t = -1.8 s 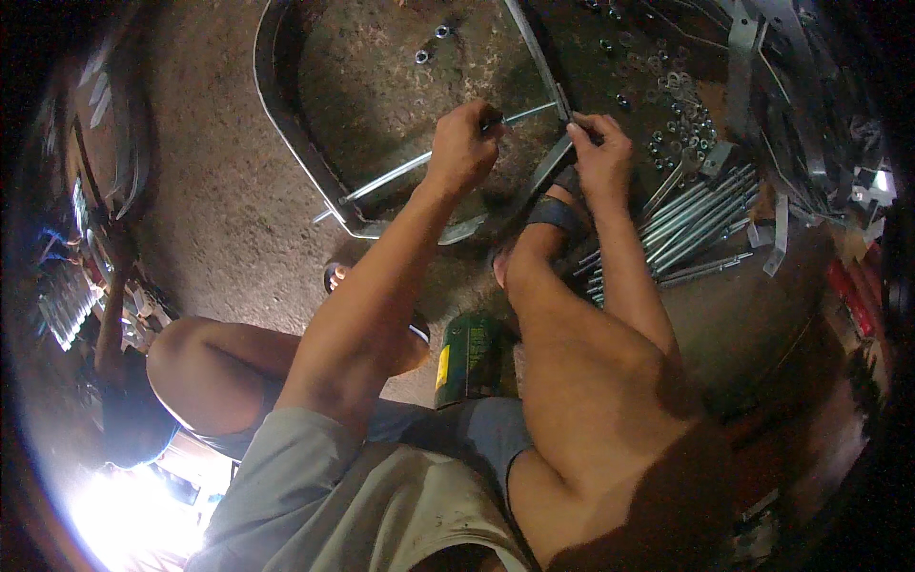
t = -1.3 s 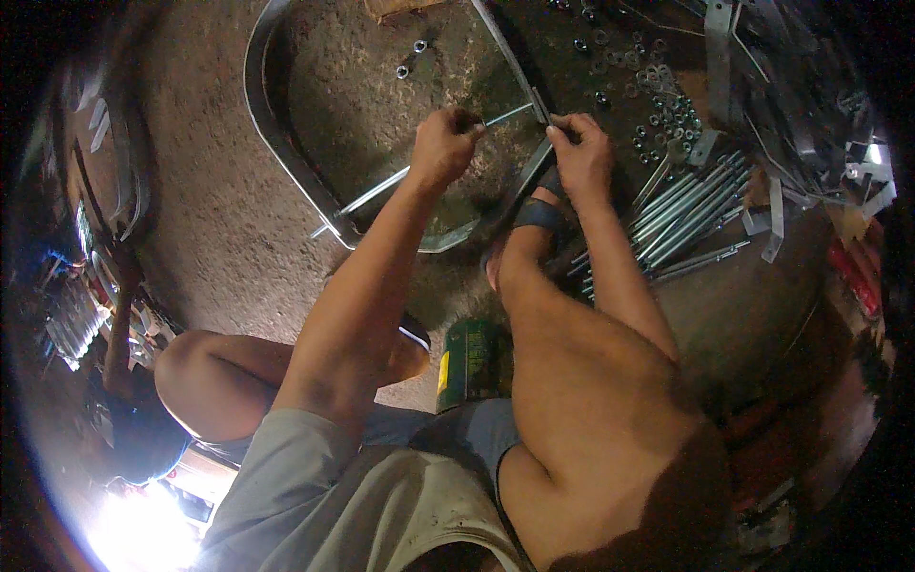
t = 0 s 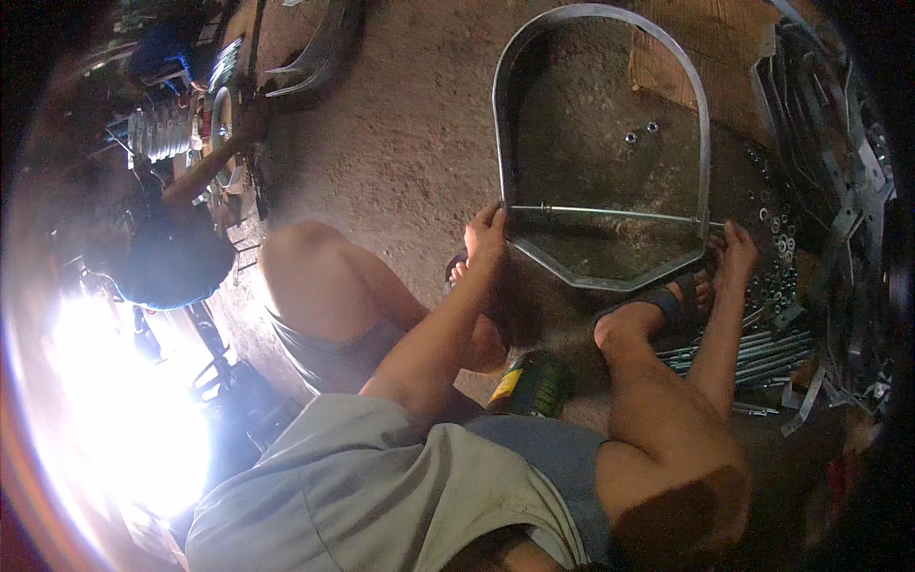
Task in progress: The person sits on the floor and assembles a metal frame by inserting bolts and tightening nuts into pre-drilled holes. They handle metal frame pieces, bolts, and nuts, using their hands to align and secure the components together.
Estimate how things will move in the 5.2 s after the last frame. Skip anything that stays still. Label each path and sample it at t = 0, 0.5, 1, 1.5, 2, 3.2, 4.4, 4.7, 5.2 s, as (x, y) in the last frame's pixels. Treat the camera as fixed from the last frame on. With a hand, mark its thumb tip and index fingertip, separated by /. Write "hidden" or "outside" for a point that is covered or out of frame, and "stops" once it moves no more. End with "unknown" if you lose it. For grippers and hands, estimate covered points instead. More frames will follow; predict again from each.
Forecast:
D-shaped metal hanger frame: (603, 146) (604, 148) (604, 147) (602, 151) (611, 152) (643, 131) (645, 137) stops
long threaded steel rod: (612, 213) (615, 209) (628, 215) (619, 215) (668, 210) (667, 186) (622, 191) (621, 189) (690, 194)
left hand: (502, 211)/(497, 202) (505, 212)/(499, 204) (504, 210)/(501, 203) (499, 213)/(499, 206) (492, 206)/(493, 206) (511, 163)/(511, 169) (533, 169)/(537, 160) (533, 166)/(533, 162) (519, 160)/(515, 158)
right hand: (729, 220)/(728, 219) (725, 216)/(722, 221) (724, 216)/(719, 222) (717, 217)/(713, 222) (715, 216)/(708, 226) (727, 232)/(723, 236) (737, 244)/(737, 239) (739, 242)/(733, 241) (727, 232)/(717, 238)

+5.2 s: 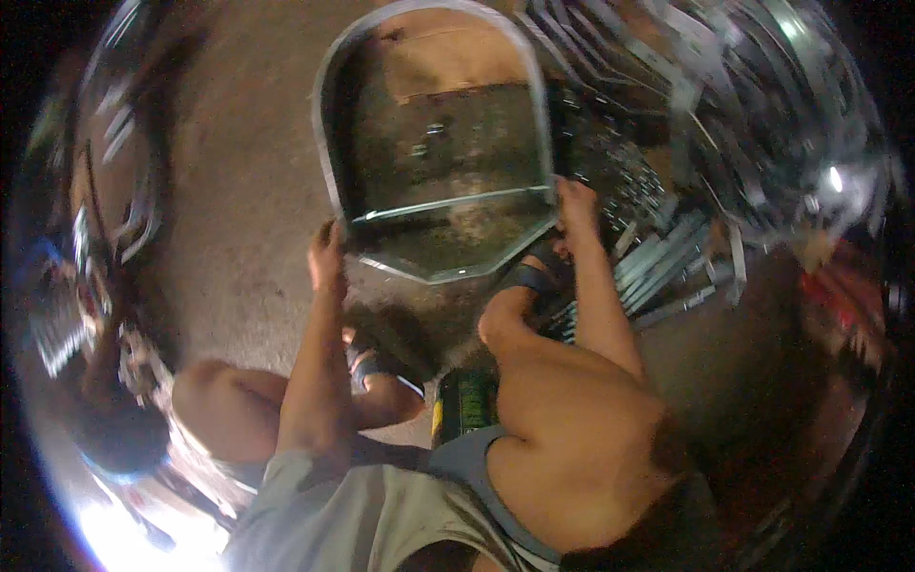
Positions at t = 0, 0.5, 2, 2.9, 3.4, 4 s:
long threaded steel rod: (448, 202) (567, 203) (567, 203) (567, 203) (425, 215) (433, 208)
left hand: (338, 224)/(337, 221) (325, 228)/(321, 225) (598, 144)/(601, 135) (488, 180)/(494, 178) (338, 222)/(344, 221) (340, 213)/(352, 220)
right hand: (560, 177)/(555, 186) (579, 202)/(583, 203) (576, 192)/(578, 182) (571, 186)/(569, 179) (570, 178)/(566, 178) (569, 172)/(566, 187)

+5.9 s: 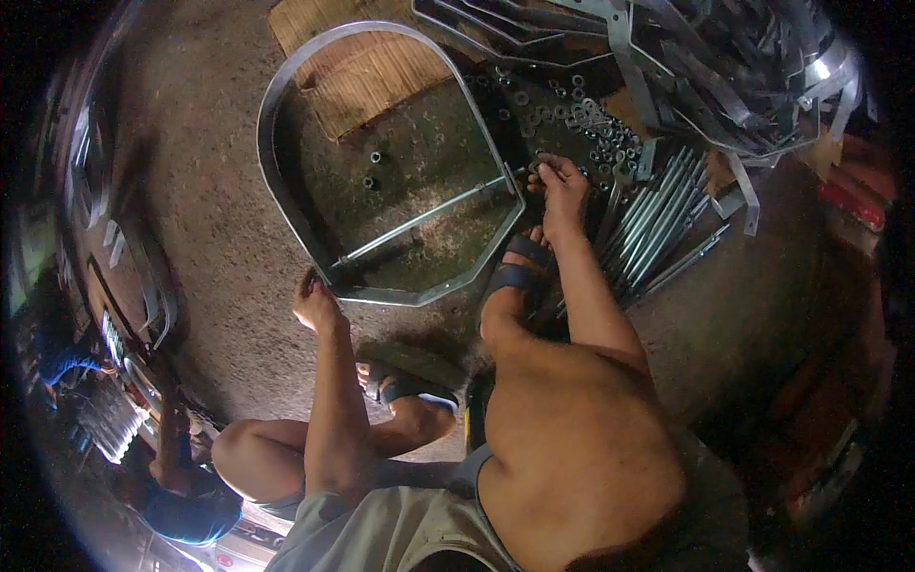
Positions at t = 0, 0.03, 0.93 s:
small steel hex nut: (313, 279) (313, 278) (329, 269)
right hand: (539, 168)/(538, 158) (538, 168)/(538, 158) (526, 175)/(521, 168)

